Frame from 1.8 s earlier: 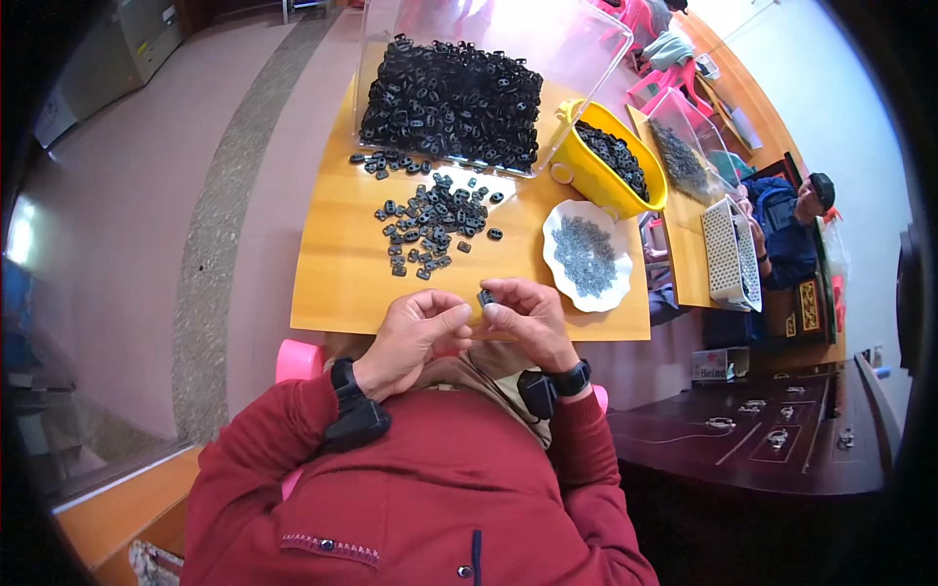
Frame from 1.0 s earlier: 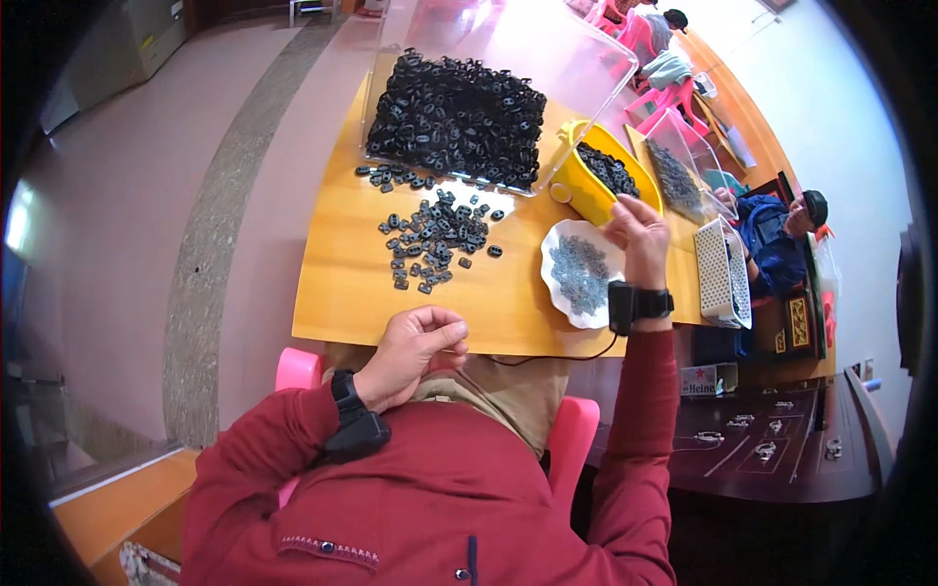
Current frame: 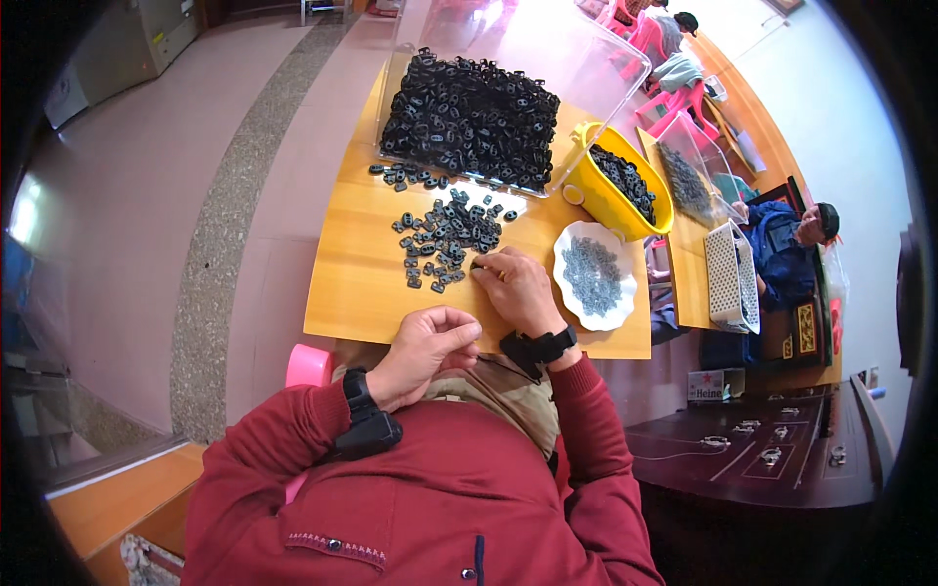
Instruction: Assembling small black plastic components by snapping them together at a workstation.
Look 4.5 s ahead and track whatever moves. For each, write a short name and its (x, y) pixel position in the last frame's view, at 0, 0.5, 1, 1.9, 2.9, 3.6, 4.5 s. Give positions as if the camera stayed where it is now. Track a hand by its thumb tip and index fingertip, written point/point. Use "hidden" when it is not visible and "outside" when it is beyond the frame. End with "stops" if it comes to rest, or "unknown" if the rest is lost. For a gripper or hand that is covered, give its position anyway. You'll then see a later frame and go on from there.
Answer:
small flat black plastic insert: (476, 265) (469, 308) (472, 321) hidden (471, 319) stops
left hand: (475, 328)/(474, 328) (461, 312)/(469, 316) (463, 316)/(473, 324) (472, 330)/(476, 324) stops
right hand: (483, 271)/(481, 263) (478, 317)/(479, 308) (483, 337)/(483, 321) (573, 275)/(575, 271) (493, 325)/(488, 323) stops

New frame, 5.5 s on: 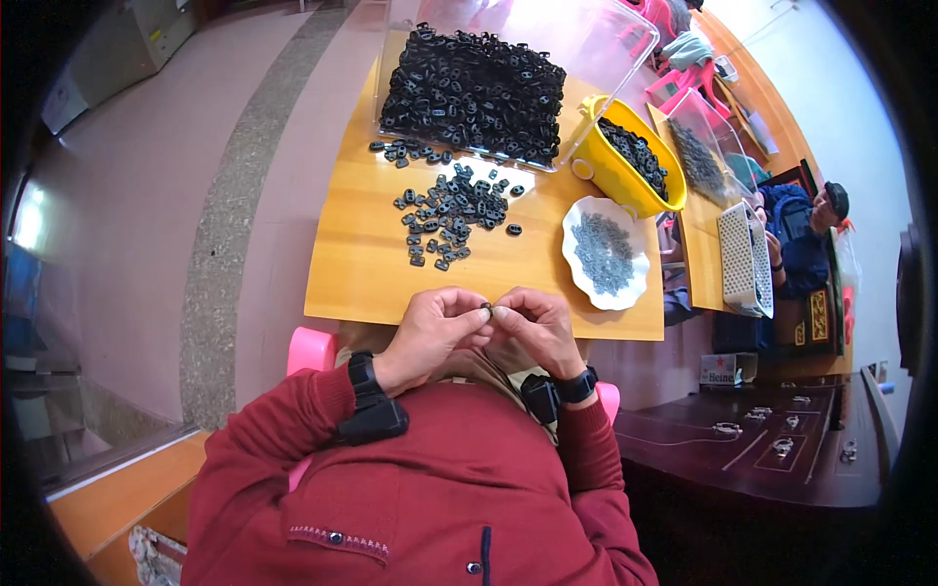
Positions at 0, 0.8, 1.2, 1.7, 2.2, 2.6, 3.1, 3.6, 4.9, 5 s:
black oval plastic housing: (513, 230) (513, 230) (513, 230) (513, 230) (513, 230) (513, 230) (513, 230) (514, 231) (487, 299) (487, 299)
small flat black plastic insert: (485, 306) (488, 307) (491, 305) (489, 304) (489, 303) (489, 308) (487, 306) (483, 301) (476, 289) (476, 289)
left hand: (482, 312)/(487, 307) (483, 311)/(486, 303) (485, 311)/(488, 303) (484, 309)/(486, 301) (482, 307)/(485, 299) (482, 312)/(485, 304) (482, 311)/(485, 303) (477, 307)/(477, 297) (469, 295)/(471, 287) (469, 295)/(471, 286)
right hand: (501, 311)/(495, 313) (502, 309)/(495, 310) (505, 309)/(495, 309) (504, 310)/(498, 302) (503, 314)/(497, 303) (502, 313)/(495, 307) (510, 304)/(505, 300) (518, 234)/(520, 224) (495, 309)/(491, 289) (494, 310)/(490, 289)

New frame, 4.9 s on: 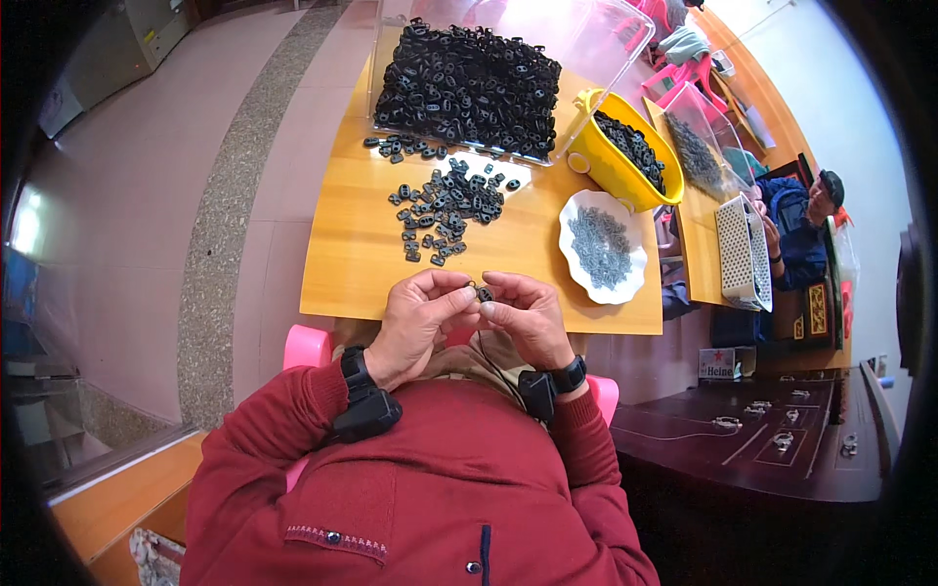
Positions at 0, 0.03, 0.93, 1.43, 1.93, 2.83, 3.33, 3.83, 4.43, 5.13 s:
black oval plastic housing: (484, 294) (484, 295) (482, 297) (482, 297) (492, 288) (488, 292) (489, 293) (488, 297) (488, 298) (611, 205)
left hand: (465, 290)/(467, 282) (465, 290)/(467, 282) (466, 291)/(467, 283) (467, 293)/(467, 283) (468, 293)/(470, 285) (473, 297)/(473, 289) (473, 298)/(476, 290) (477, 304)/(477, 296) (482, 306)/(483, 299) (473, 293)/(475, 294)
right hand: (491, 305)/(488, 284) (491, 305)/(487, 284) (489, 307)/(482, 292) (491, 306)/(483, 292) (498, 301)/(490, 281) (499, 303)/(491, 283) (498, 304)/(490, 283) (498, 308)/(490, 289) (498, 312)/(485, 297) (618, 213)/(610, 202)

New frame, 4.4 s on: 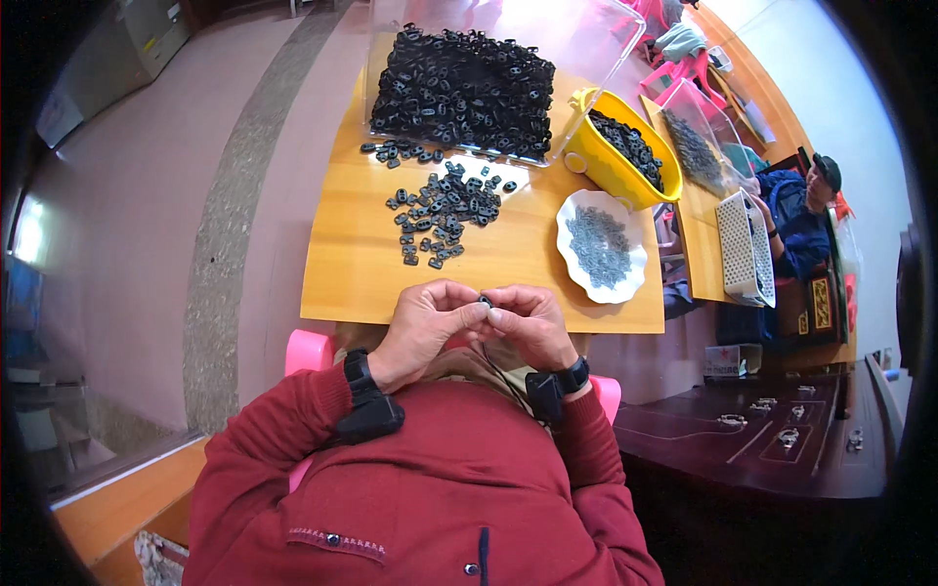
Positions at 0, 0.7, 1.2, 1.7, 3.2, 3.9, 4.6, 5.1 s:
black oval plastic housing: (485, 300) (606, 206) hidden hidden hidden hidden hidden hidden
black oval plastic housing: hidden hidden hidden (480, 218) (487, 239) stops
small flat black plastic insert: hidden hidden hidden hidden (488, 278) (476, 297) (477, 302) (477, 305)
left hand: (480, 308)/(482, 301) (472, 295)/(474, 297) (472, 295)/(474, 292) (474, 299)/(477, 293) (473, 296)/(475, 290) (466, 294)/(472, 300) (468, 297)/(472, 293) (471, 304)/(474, 295)
right hand: (496, 314)/(484, 300) (615, 212)/(607, 202) (591, 221)/(587, 214) (490, 238)/(490, 220) (493, 286)/(489, 271) (483, 309)/(483, 300) (590, 258)/(591, 250) (589, 253)/(590, 253)

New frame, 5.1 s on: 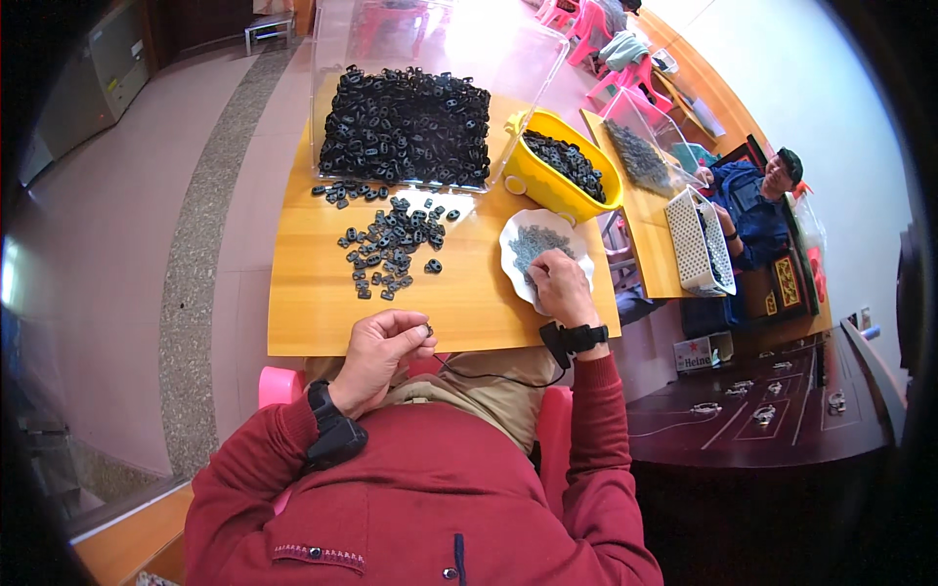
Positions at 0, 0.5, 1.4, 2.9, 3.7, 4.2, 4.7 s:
right hand: (536, 269)/(537, 268) (548, 263)/(547, 261) (444, 318)/(437, 319) (445, 323)/(439, 324) stops

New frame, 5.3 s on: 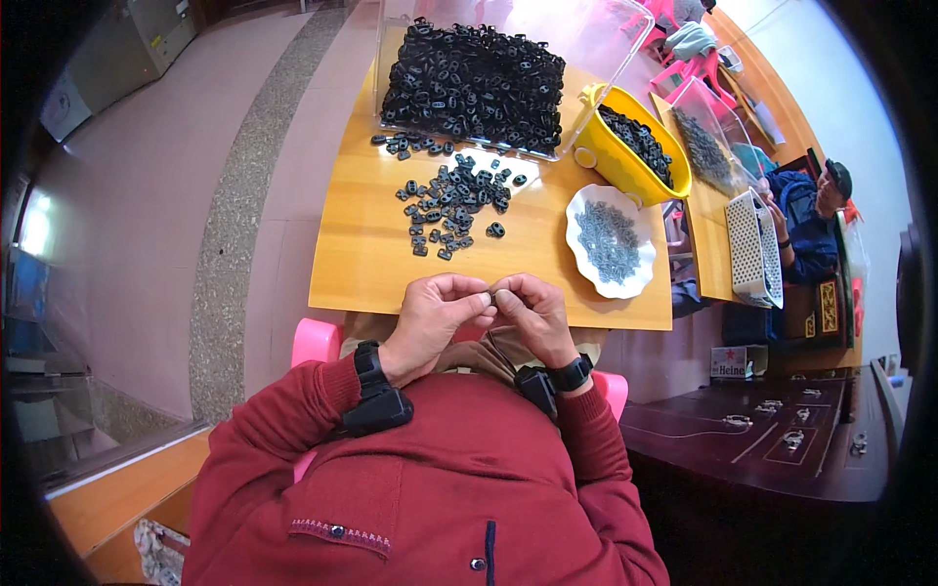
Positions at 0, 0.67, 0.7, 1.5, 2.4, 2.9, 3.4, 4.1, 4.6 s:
black oval plastic housing: (495, 230) (495, 230) (495, 230) (495, 230) (509, 235) (514, 254) (502, 284) stops
right hand: (499, 294)/(494, 294) (504, 296)/(497, 293) (503, 296)/(496, 294) (510, 282)/(504, 282) (510, 246)/(513, 226) (521, 261)/(515, 242) (508, 293)/(502, 273) stops

